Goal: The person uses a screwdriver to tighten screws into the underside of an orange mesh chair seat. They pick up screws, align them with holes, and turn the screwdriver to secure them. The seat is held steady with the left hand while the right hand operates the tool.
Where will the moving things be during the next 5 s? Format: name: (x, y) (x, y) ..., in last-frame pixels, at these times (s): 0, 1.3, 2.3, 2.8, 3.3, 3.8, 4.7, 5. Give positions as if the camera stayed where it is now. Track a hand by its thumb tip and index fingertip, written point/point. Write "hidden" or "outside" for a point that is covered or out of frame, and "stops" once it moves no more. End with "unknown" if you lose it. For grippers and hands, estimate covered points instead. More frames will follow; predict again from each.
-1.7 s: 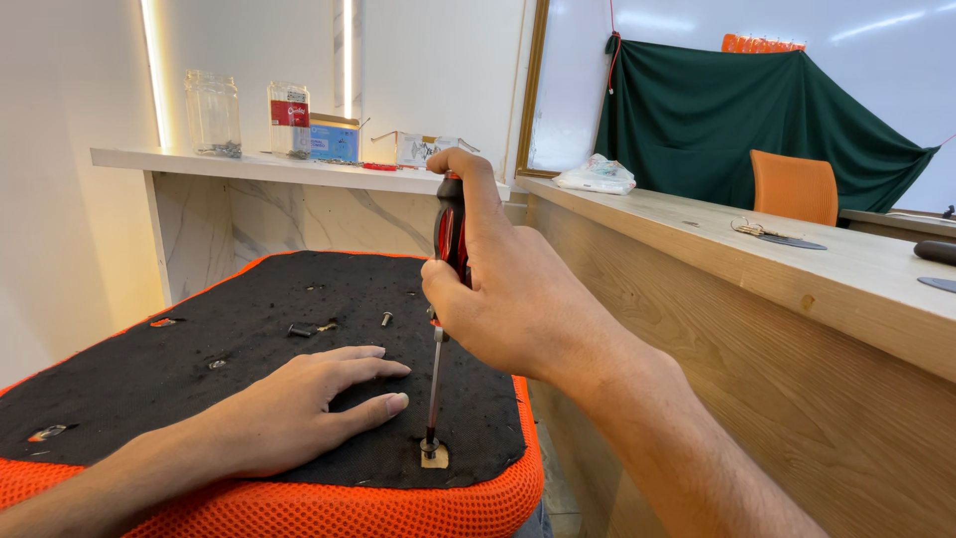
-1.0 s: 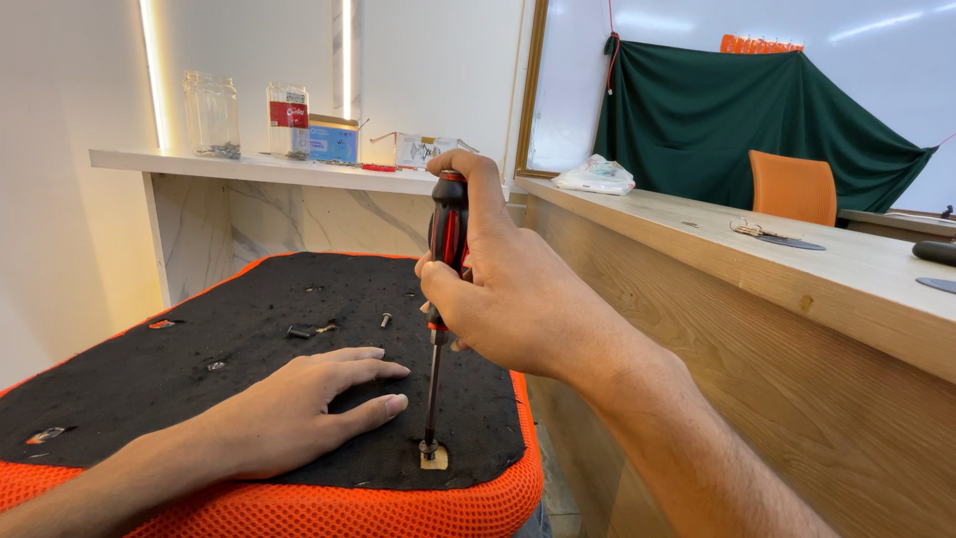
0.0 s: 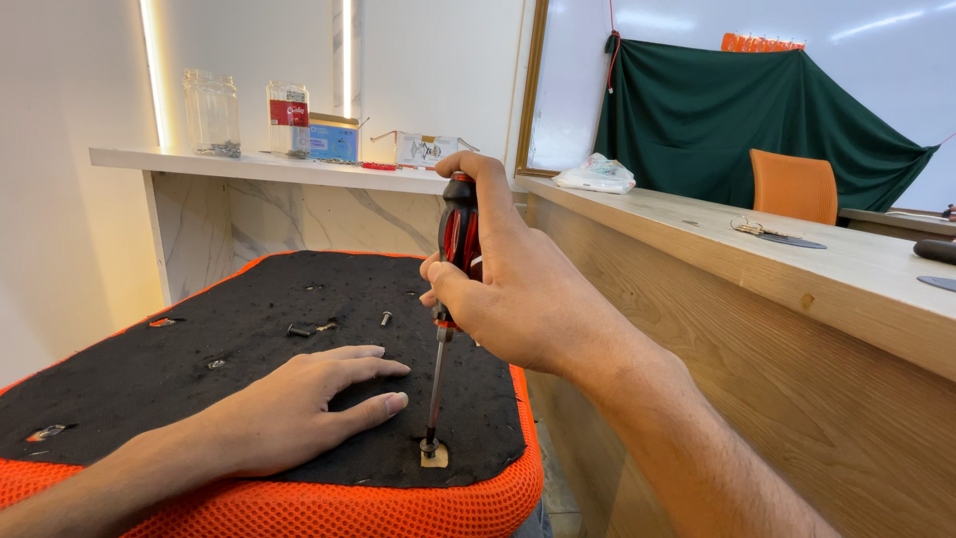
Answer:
right hand: (426, 268)/(442, 162) (418, 278)/(445, 164) (426, 278)/(443, 180) (413, 271)/(421, 155) (405, 285)/(431, 174) (413, 257)/(443, 171) (427, 266)/(447, 174) (420, 260)/(437, 163)

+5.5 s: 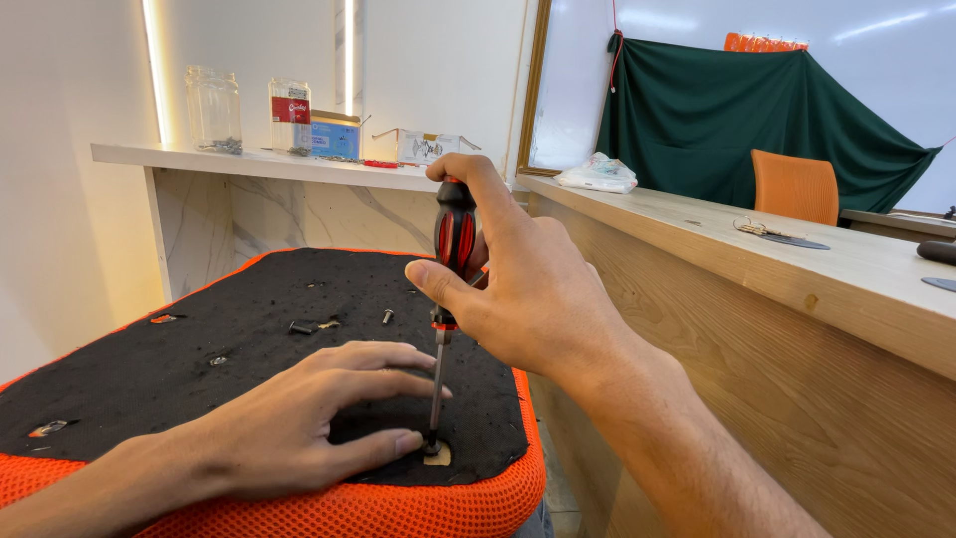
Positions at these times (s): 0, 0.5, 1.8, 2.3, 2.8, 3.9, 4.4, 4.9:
left hand: (405, 445)/(433, 405) (400, 465)/(422, 445) (403, 466)/(422, 447) (403, 466)/(422, 445) (401, 465)/(423, 444) (402, 466)/(422, 447) (401, 465)/(422, 444) (407, 441)/(428, 405)
right hand: (424, 274)/(447, 180) (420, 272)/(441, 174) (436, 266)/(458, 172) (410, 292)/(434, 186) (422, 278)/(454, 183) (422, 284)/(454, 198) (423, 267)/(445, 190) (437, 262)/(458, 186)

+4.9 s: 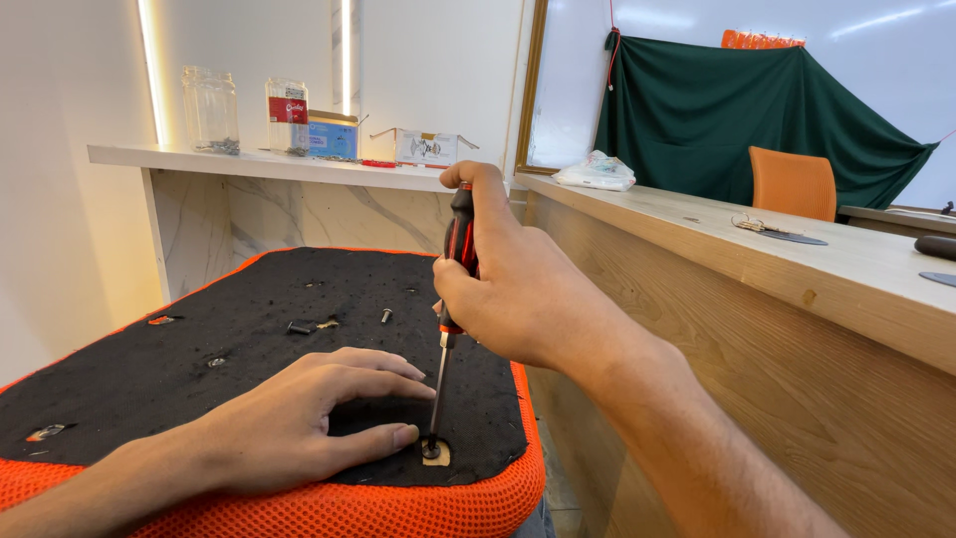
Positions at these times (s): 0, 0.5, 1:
right hand: (433, 259)/(454, 183) (421, 263)/(435, 171) (421, 269)/(439, 181)

